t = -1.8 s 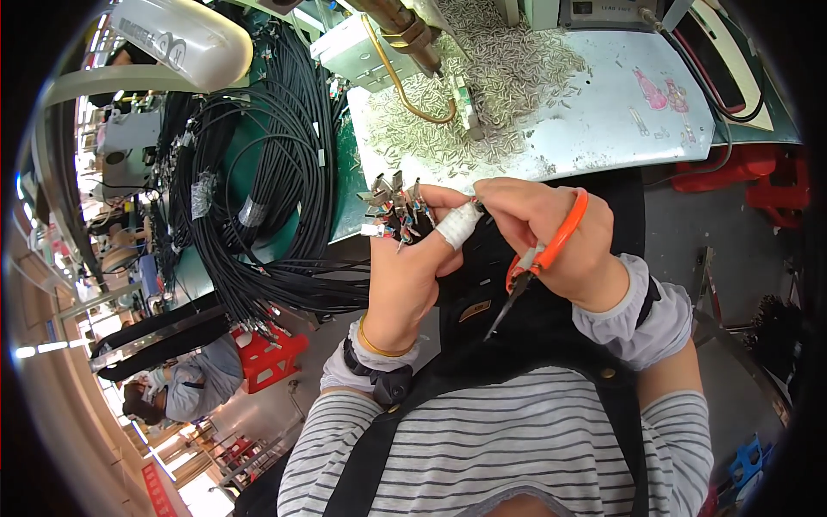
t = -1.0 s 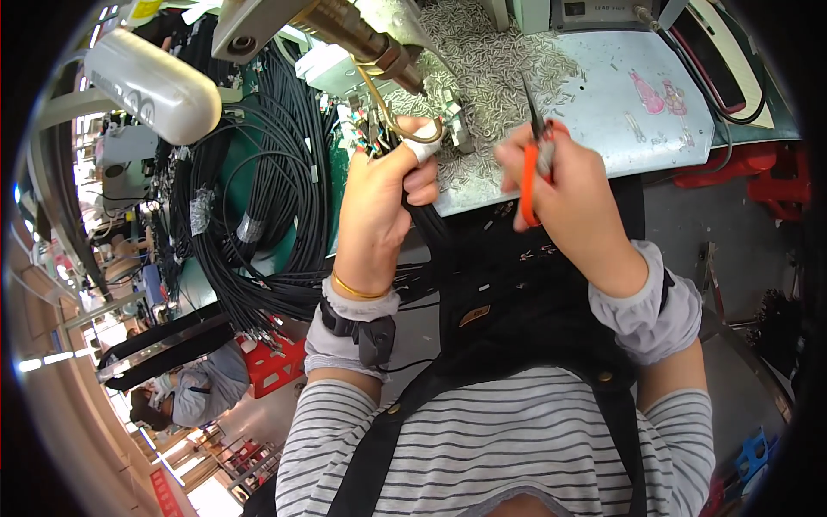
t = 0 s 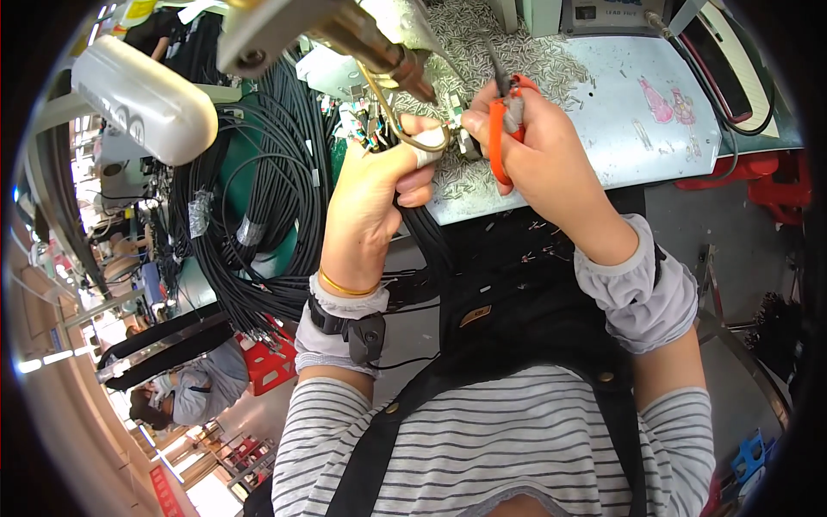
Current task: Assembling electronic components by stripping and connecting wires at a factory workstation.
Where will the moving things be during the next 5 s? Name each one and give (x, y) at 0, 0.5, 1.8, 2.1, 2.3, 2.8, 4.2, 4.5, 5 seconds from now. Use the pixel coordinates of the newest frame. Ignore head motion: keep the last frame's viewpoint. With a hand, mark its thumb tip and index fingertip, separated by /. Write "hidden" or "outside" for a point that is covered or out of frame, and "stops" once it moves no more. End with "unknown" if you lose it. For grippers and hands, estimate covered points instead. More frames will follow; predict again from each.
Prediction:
orange-handled scissors: (507, 103) (506, 178) (513, 256) (530, 247) (506, 238) (535, 126) (530, 176) (520, 105) (497, 95)
bundle of black cables with metal connectors: (380, 134) (426, 239) (400, 243) (392, 234) (388, 238) (386, 135) (372, 204) (379, 133) (381, 127)
left hand: (424, 141)/(428, 127) (468, 238)/(475, 217) (456, 239)/(456, 213) (453, 231)/(448, 210) (447, 226)/(443, 208) (437, 135)/(435, 127) (431, 190)/(427, 180) (435, 129)/(432, 124) (428, 128)/(423, 128)
right hand: (473, 120)/(479, 124) (474, 195)/(481, 190) (494, 216)/(490, 208) (485, 226)/(498, 214) (491, 260)/(521, 243) (499, 142)/(512, 147) (487, 185)/(483, 199) (491, 119)/(492, 130) (469, 113)/(473, 118)

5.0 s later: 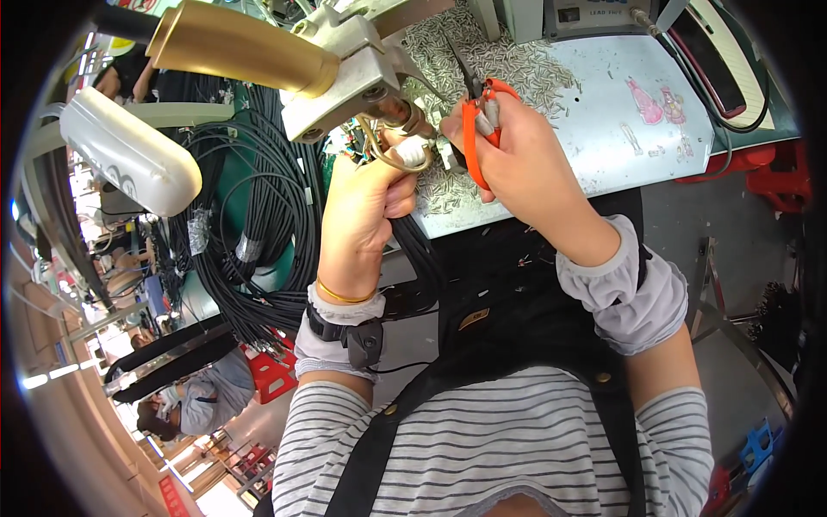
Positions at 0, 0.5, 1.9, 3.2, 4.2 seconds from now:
orange-handled scissors: (479, 106) (489, 109) (500, 293) (513, 110) (518, 134)
bundle of black cables with metal connectors: (366, 145) (361, 149) (382, 249) (365, 142) (367, 169)
left hand: (412, 144)/(408, 144) (415, 154)/(414, 149) (438, 255)/(442, 230) (421, 143)/(420, 132) (424, 177)/(421, 164)
right hand: (452, 126)/(457, 129) (455, 130)/(463, 133) (487, 238)/(475, 226) (476, 134)/(487, 134) (474, 151)/(478, 156)

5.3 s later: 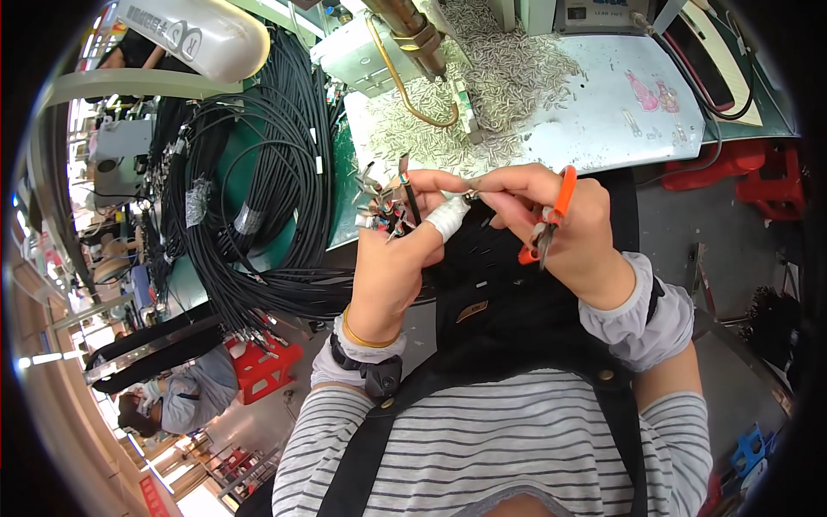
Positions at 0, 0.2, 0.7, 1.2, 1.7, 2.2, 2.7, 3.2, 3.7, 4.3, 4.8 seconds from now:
orange-handled scissors: (549, 222) (530, 258) (538, 215) (535, 200) (494, 91) (502, 89) (496, 199) (514, 275) (522, 226) (532, 199) (504, 230)
bundle of black cables with metal connectors: (394, 209) (404, 213) (395, 213) (390, 154) (384, 113) (380, 110) (431, 220) (389, 227) (419, 225) (423, 237) (392, 228)
left hand: (454, 211)/(454, 185) (464, 222)/(463, 200) (462, 214)/(455, 198) (446, 159)/(440, 150) (430, 117)/(427, 113) (433, 119)/(430, 111) (463, 212)/(468, 190) (449, 212)/(439, 194) (474, 226)/(473, 206) (463, 217)/(458, 198) (456, 212)/(445, 191)
right hand: (498, 202)/(489, 185) (502, 202)/(494, 189) (499, 217)/(518, 218) (499, 210)/(518, 215) (473, 106)/(477, 112) (474, 105)/(482, 112) (485, 182)/(496, 170) (499, 202)/(486, 184) (502, 177)/(507, 164) (487, 194)/(484, 198) (482, 252)/(512, 243)

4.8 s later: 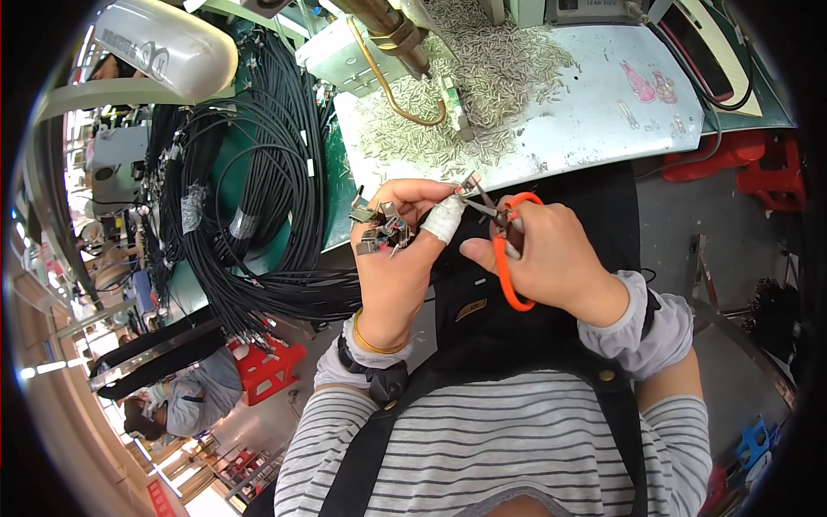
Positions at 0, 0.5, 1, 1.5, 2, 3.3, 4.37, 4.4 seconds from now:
orange-handled scissors: (504, 226) (534, 136) (486, 83) (501, 94) (496, 207) (530, 269) (501, 233) (499, 234)
bundle of black cables with metal connectors: (388, 227) (376, 123) (375, 111) (365, 120) (437, 222) (405, 257) (380, 235) (381, 234)
left hand: (453, 210)/(441, 188) (431, 121)/(429, 113) (422, 115)/(418, 110) (424, 128)/(428, 116) (471, 221)/(479, 196) (465, 230)/(458, 206) (453, 224)/(438, 204) (454, 223)/(438, 203)
right hand: (481, 249)/(512, 239) (494, 138)/(499, 156) (464, 98)/(466, 102) (469, 109)/(471, 111) (489, 188)/(477, 172) (491, 219)/(490, 194) (488, 247)/(505, 223) (486, 248)/(505, 225)

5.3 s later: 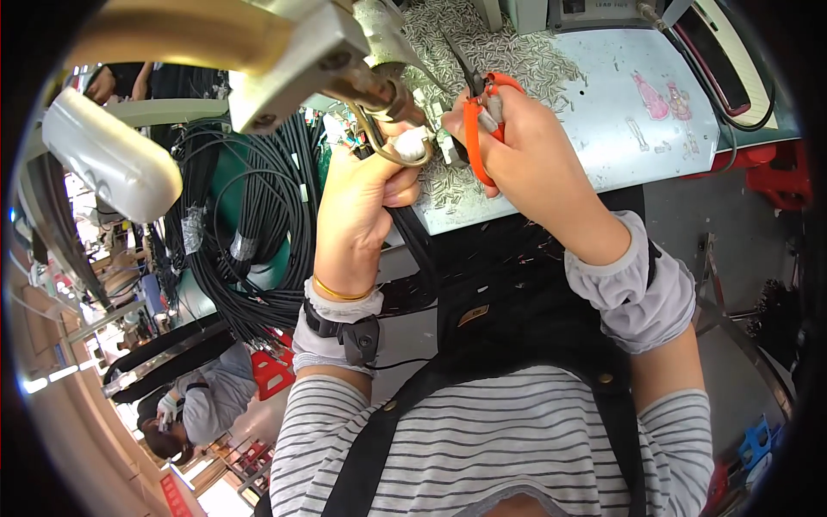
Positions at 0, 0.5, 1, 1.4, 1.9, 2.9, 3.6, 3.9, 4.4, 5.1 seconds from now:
orange-handled scissors: (481, 101) (482, 103) (533, 213) (503, 192) (519, 299) (515, 282) (528, 269) (548, 243) (499, 252) (474, 98)
bundle of black cables with metal connectors: (359, 137) (356, 138) (385, 234) (412, 264) (385, 250) (410, 273) (424, 272) (401, 271) (382, 243) (362, 142)
left hand: (413, 140)/(410, 129) (418, 142)/(414, 130) (433, 222)/(446, 224) (452, 249)/(453, 221) (421, 264)/(434, 231) (463, 254)/(453, 231) (469, 250)/(454, 234) (458, 256)/(446, 240) (436, 230)/(430, 215) (407, 139)/(403, 133)
right hand: (457, 119)/(463, 120) (459, 121)/(465, 121) (462, 212)/(473, 202) (463, 205)/(457, 177) (480, 239)/(466, 236) (487, 231)/(486, 224) (488, 240)/(490, 229) (481, 244)/(491, 246) (469, 274)/(504, 277) (455, 120)/(458, 126)

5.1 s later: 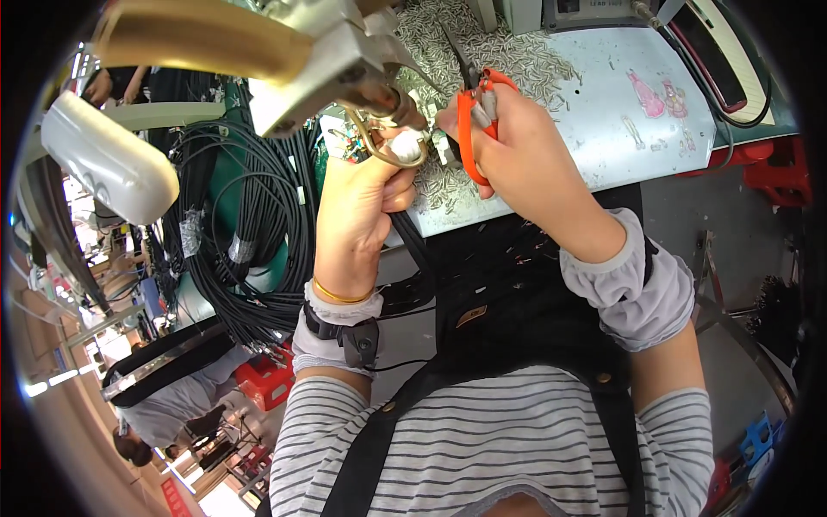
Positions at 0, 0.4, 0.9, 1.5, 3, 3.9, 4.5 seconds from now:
orange-handled scissors: (473, 97) (475, 97) (492, 203) (487, 310) (517, 325) (488, 255) (481, 96)
bundle of black cables with metal connectors: (359, 142) (356, 142) (410, 252) (391, 263) (394, 286) (378, 282) (364, 144)
left hand: (405, 138)/(401, 132) (406, 139)/(402, 133) (451, 238)/(463, 225) (440, 253)/(441, 228) (450, 271)/(433, 247) (438, 267)/(429, 245) (412, 136)/(410, 126)
right hand: (454, 119)/(457, 125) (455, 121)/(458, 124) (457, 209)/(466, 206) (487, 236)/(468, 223) (487, 264)/(477, 249) (464, 277)/(496, 264) (454, 122)/(464, 131)

